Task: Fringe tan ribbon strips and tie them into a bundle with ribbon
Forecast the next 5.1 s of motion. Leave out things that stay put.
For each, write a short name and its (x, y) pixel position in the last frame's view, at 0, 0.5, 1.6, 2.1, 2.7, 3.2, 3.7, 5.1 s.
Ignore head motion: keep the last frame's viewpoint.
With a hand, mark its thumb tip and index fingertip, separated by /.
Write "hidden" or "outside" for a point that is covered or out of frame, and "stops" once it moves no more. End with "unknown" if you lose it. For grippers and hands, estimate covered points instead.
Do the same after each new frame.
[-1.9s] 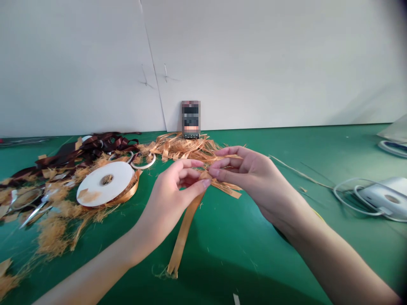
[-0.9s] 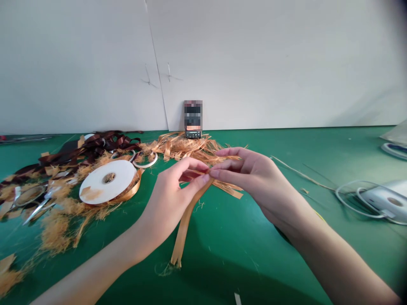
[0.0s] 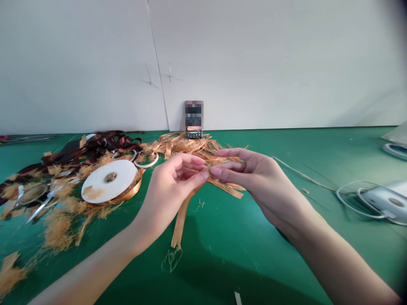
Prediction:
tan ribbon strip: (184, 206) (191, 208) (206, 211) (210, 211) (209, 213) (195, 216) (190, 204) (191, 210)
left hand: (213, 172)/(205, 166) (216, 175)/(209, 165) (208, 167)/(205, 172) (208, 167)/(207, 173) (207, 166)/(206, 169) (198, 156)/(197, 162) (192, 160)/(196, 167) (200, 162)/(197, 156)
right hand: (213, 171)/(216, 156) (220, 161)/(229, 157) (205, 178)/(211, 184) (208, 177)/(213, 184) (206, 176)/(211, 182) (190, 166)/(193, 174) (187, 170)/(190, 173) (201, 171)/(198, 162)

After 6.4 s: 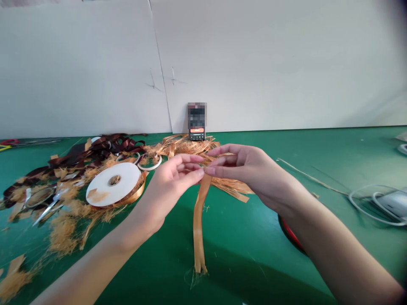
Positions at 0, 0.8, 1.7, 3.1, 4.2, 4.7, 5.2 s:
tan ribbon strip: (198, 216) (202, 214) (198, 221) (197, 226) (197, 221) (198, 221) (205, 219)
left hand: (207, 170)/(204, 161) (211, 174)/(204, 165) (218, 186)/(211, 175) (219, 186)/(211, 173) (211, 181)/(205, 168) (213, 180)/(205, 167) (211, 173)/(203, 162)
right hand: (208, 168)/(210, 156) (211, 158)/(211, 149) (223, 164)/(226, 151) (221, 170)/(224, 145) (220, 165)/(225, 142) (218, 167)/(223, 144) (208, 170)/(215, 149)

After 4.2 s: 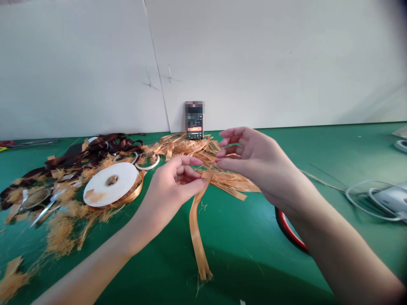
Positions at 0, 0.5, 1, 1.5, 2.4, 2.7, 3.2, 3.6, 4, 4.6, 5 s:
tan ribbon strip: (193, 219) (194, 219) (201, 217) (186, 212) (191, 220) (196, 219) (194, 216) (194, 219) (189, 217) (181, 216) (185, 203)
left hand: (207, 180)/(202, 166) (209, 178)/(201, 165) (207, 171)/(199, 160) (200, 163)/(201, 165) (203, 164)/(198, 160) (208, 169)/(199, 161) (209, 171)/(201, 162) (204, 167)/(198, 158) (198, 163)/(192, 159) (205, 167)/(198, 162) (210, 176)/(200, 168)
right hand: (216, 163)/(221, 140) (214, 165)/(219, 142) (204, 168)/(211, 148) (198, 176)/(208, 150) (202, 164)/(209, 152) (207, 158)/(212, 146) (213, 152)/(218, 142) (205, 164)/(210, 150) (206, 171)/(210, 154) (200, 169)/(207, 169) (204, 163)/(210, 169)

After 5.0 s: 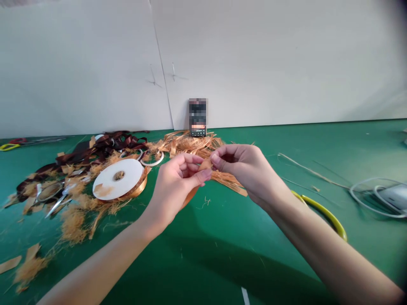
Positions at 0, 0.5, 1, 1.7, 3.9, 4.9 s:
tan ribbon strip: (189, 197) (189, 208) (196, 204) (205, 161) (199, 195) (211, 215)
large scissors with red and yellow handles: (298, 202) (298, 202) (298, 202) (298, 202) (309, 200) (254, 207)
left hand: (214, 171)/(204, 164) (212, 176)/(203, 169) (211, 162)/(208, 166) (215, 155)/(213, 156) (206, 168)/(196, 165) (212, 180)/(201, 175)
right hand: (208, 159)/(213, 165) (234, 142)/(237, 149) (214, 147)/(216, 155) (213, 148)/(206, 145) (295, 212)/(310, 222) (247, 227)/(263, 218)

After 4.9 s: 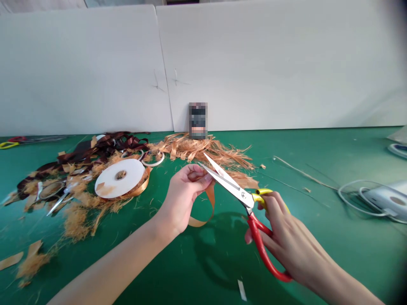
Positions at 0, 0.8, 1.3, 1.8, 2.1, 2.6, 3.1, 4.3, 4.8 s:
tan ribbon strip: (212, 209) (211, 211) (201, 200) (199, 202) (199, 199) (200, 196) (200, 197) (200, 190) (202, 190)
large scissors with red and yellow handles: (251, 204) (250, 205) (278, 196) (287, 200) (287, 204) stops
left hand: (212, 178)/(203, 174) (211, 181)/(204, 174) (211, 168)/(206, 162) (206, 163)/(207, 160) (210, 167)/(207, 158) (214, 170)/(209, 159) (214, 170)/(208, 158) (212, 169)/(205, 157) (214, 170)/(208, 158)
right hand: (244, 222)/(258, 214) (251, 216)/(263, 221) (279, 209)/(290, 223) (287, 198)/(299, 209) (233, 169)/(235, 161) (221, 156)/(223, 147) (217, 157)/(218, 143) (223, 150)/(227, 137) (212, 157)/(216, 146)

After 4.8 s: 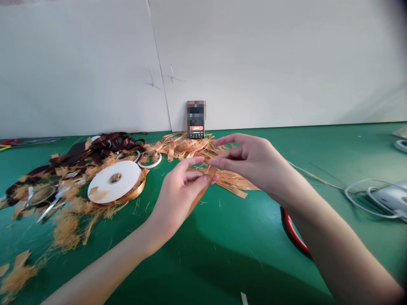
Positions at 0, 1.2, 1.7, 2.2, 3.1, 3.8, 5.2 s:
tan ribbon strip: (200, 196) (199, 173) (186, 194) (178, 195) (204, 203) (200, 215) (199, 207)
left hand: (212, 173)/(206, 160) (201, 171)/(206, 156) (203, 183)/(216, 172) (185, 184)/(192, 179) (209, 179)/(210, 187) (217, 173)/(216, 177) (210, 170)/(211, 171)
right hand: (210, 158)/(214, 146) (225, 145)/(248, 137) (238, 175)/(259, 162) (247, 180)/(247, 177) (218, 184)/(210, 189) (211, 182)/(209, 187) (213, 168)/(221, 157)

